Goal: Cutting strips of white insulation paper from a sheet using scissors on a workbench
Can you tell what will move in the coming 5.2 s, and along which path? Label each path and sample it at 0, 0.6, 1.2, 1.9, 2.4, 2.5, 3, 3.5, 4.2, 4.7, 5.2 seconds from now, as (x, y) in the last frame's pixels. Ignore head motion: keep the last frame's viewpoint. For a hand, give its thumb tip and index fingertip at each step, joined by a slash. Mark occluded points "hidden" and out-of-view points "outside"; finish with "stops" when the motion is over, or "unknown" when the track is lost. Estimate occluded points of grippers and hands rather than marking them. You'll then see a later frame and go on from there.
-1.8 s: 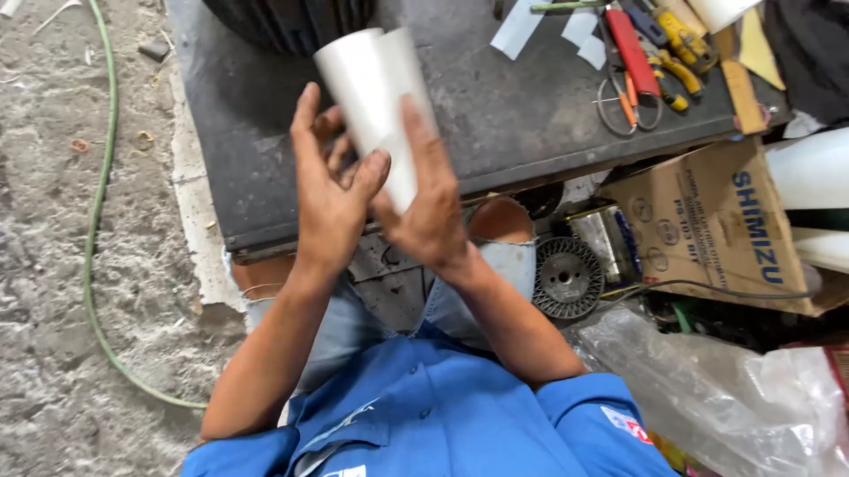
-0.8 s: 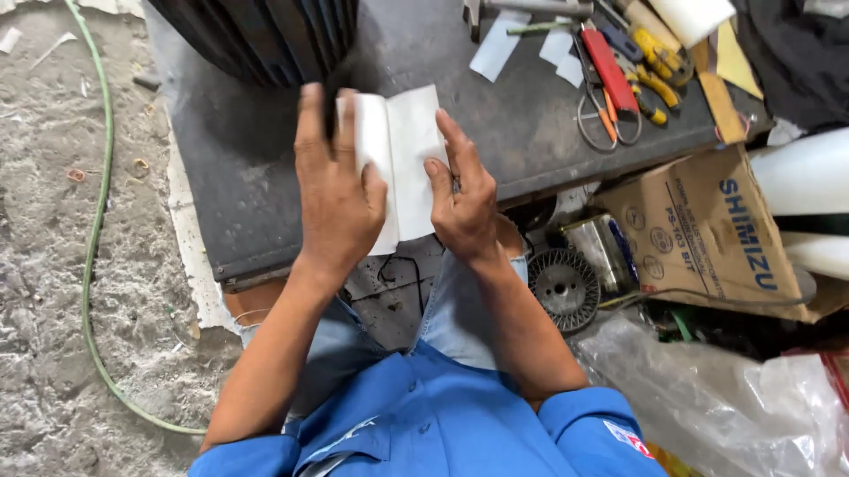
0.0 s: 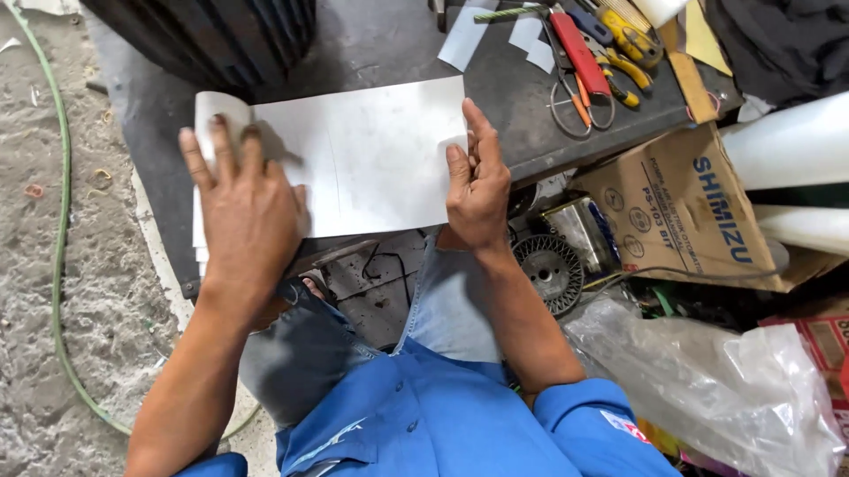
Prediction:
curled white insulation paper sheet: (348, 162) (324, 213) (242, 183) (301, 191) (336, 170) (337, 172) (340, 169) (340, 167) (334, 169) (307, 226) (264, 240)
metal scissors with orange handle: (570, 85) (570, 85) (568, 87) (567, 88) (566, 79) (569, 77) (591, 73) (620, 49) (436, 103) (447, 202) (400, 222)
left hand: (300, 192)/(270, 172) (197, 169)/(161, 104) (255, 157)/(246, 153) (365, 215)/(352, 147) (400, 211)/(413, 147) (403, 215)/(412, 150) (403, 211)/(415, 152) (400, 209)/(416, 154) (352, 217)/(395, 203) (268, 337)/(305, 251) (307, 298)/(284, 231)
right hand: (452, 148)/(469, 101) (494, 255)/(490, 237) (571, 121)/(586, 117) (606, 69)/(612, 61) (592, 121)/(596, 86) (578, 123)/(597, 86) (610, 110)/(605, 84) (576, 56)/(607, 64) (408, 119)/(430, 95) (397, 237)/(410, 223) (361, 268)/(367, 246)

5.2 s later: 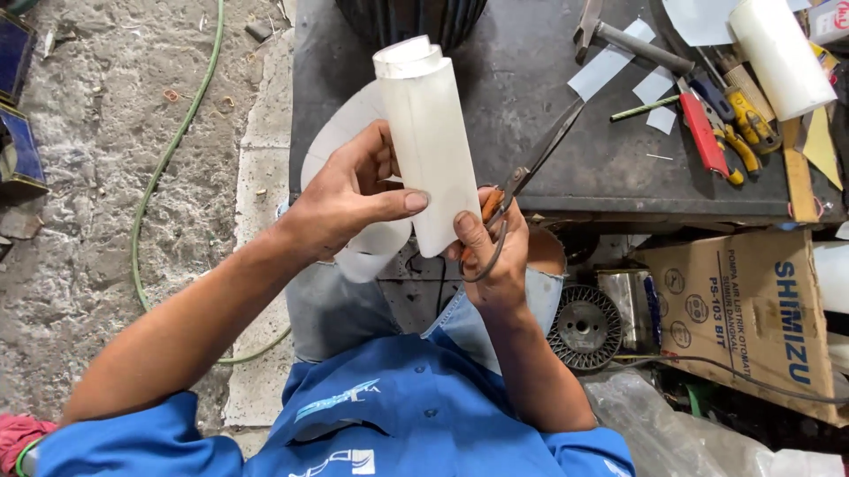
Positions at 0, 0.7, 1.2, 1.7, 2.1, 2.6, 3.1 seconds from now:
curled white insulation paper sheet: (405, 156) (385, 139) (361, 155) (409, 151) (395, 169) (393, 158) (370, 170)
metal scissors with orange handle: (516, 183) (442, 190) (446, 172) (528, 164) (487, 181) (493, 168) (458, 186)
left hand: (433, 205)/(430, 150) (445, 144)/(425, 118) (463, 132)/(427, 118) (412, 102)/(378, 39) (484, 131)/(455, 58) (454, 124)/(446, 51) (438, 118)/(432, 93)
right hand: (463, 214)/(469, 202) (398, 221)/(449, 189) (416, 204)/(458, 171) (475, 195)/(484, 173) (454, 207)/(451, 194) (449, 191)/(476, 183) (422, 209)/(430, 177)

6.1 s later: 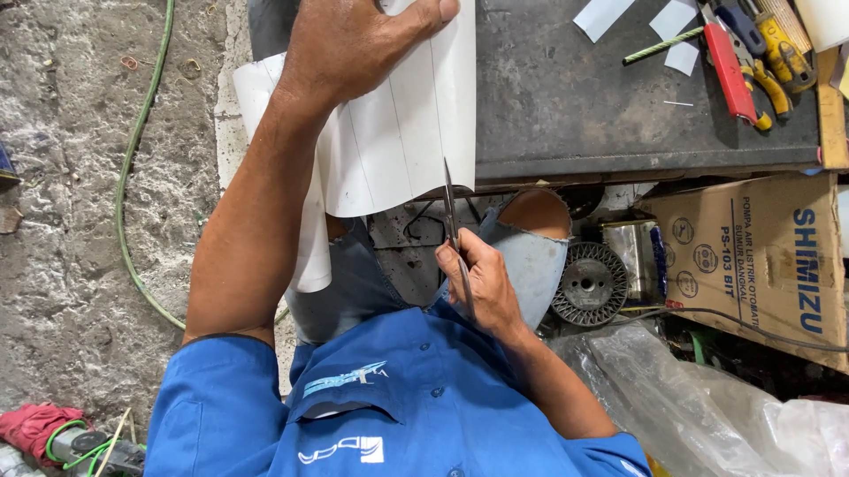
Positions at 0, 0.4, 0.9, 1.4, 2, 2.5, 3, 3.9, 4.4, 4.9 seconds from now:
curled white insulation paper sheet: hidden hidden hidden (385, 147) (389, 155) (385, 152) (383, 156) (389, 170) (392, 174) (391, 183)
metal scissors with orange handle: (452, 232) (450, 234) (454, 232) (460, 232) (463, 223) (463, 222) (463, 229) (470, 218) (473, 210) (476, 205)
right hand: (438, 249)/(444, 266) (435, 248)/(451, 269) (436, 248)/(459, 272) (439, 245)/(466, 268) (439, 234)/(465, 257) (440, 231)/(474, 256) (440, 244)/(454, 261) (445, 225)/(460, 245) (451, 218)/(467, 240) (448, 215)/(474, 239)

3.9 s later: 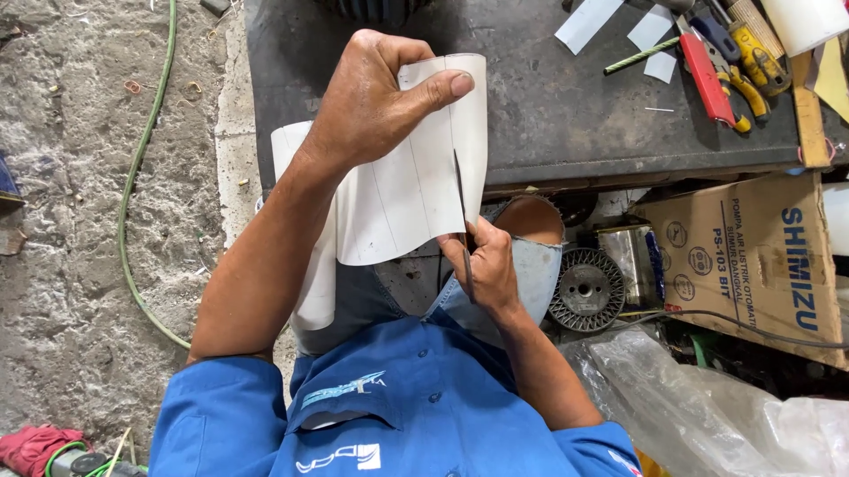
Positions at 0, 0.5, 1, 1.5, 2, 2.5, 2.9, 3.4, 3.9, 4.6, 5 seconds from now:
curled white insulation paper sheet: (385, 179) (388, 183) (387, 192) (385, 196) (387, 200) (387, 204) (374, 184) (379, 190) (392, 202) (394, 197) (401, 200)
metal scissors with orange handle: (466, 225) (468, 217) (471, 212) (473, 209) (475, 209) (480, 208) (475, 207) (483, 210) (481, 198) (486, 194) (489, 188)
left hand: (474, 76)/(415, 108) (479, 85)/(424, 116) (486, 106)/(449, 127) (448, 90)/(432, 108) (456, 104)/(438, 113) (460, 112)/(442, 120) (440, 80)/(420, 90) (453, 89)/(430, 100) (457, 110)/(441, 120) (460, 98)/(444, 118) (469, 93)/(450, 110)
right hand: (441, 232)/(456, 251) (446, 225)/(462, 247) (444, 222)/(470, 245) (461, 218)/(486, 245) (467, 225)/(496, 211) (472, 227)/(506, 211) (474, 230)/(448, 243) (499, 230)/(461, 250) (478, 221)/(475, 237) (479, 208)/(478, 227) (476, 205)/(467, 218)

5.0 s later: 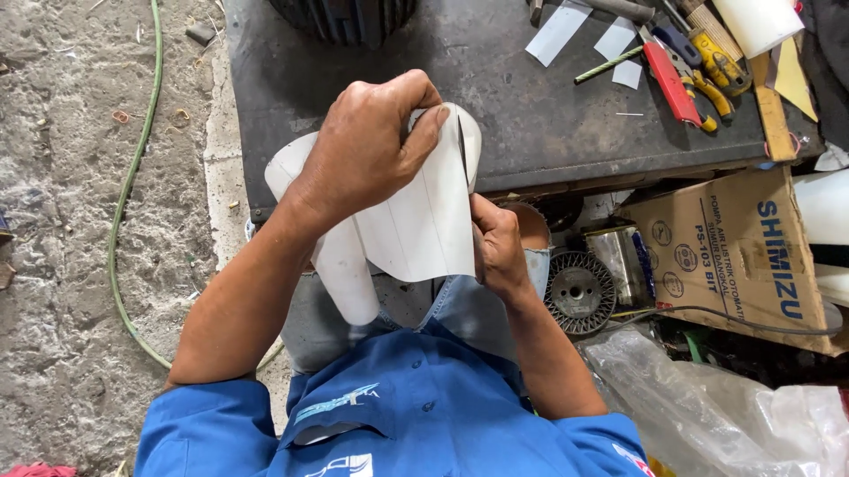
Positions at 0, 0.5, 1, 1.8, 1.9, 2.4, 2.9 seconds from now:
curled white insulation paper sheet: (385, 212) (389, 224) (389, 224) (392, 224) (392, 224) (392, 210) (386, 182)
metal scissors with orange handle: (471, 196) (478, 198) (477, 195) (481, 189) (481, 188) (478, 169) (474, 131)
left hand: (443, 108)/(427, 125) (457, 122)/(436, 134) (464, 122)/(442, 138) (469, 123)/(442, 141) (467, 121)/(441, 138) (465, 104)/(441, 125) (453, 60)/(422, 89)
right hand: (458, 214)/(453, 227) (456, 219)/(442, 198) (454, 216)/(452, 217) (462, 217)/(472, 231) (461, 216)/(472, 229) (465, 188)/(473, 205) (463, 151)/(471, 180)

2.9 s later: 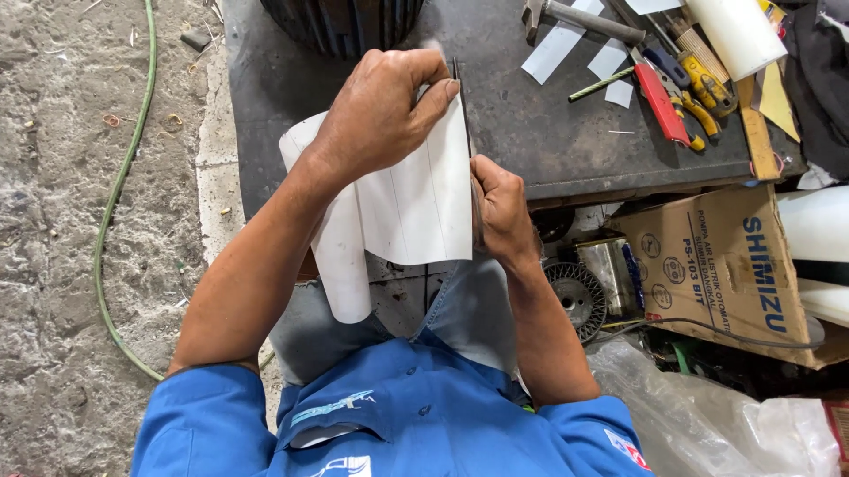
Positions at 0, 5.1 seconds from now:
metal scissors with orange handle: (471, 148) (433, 257)
right hand: (460, 168)/(467, 196) (417, 278)/(422, 291)

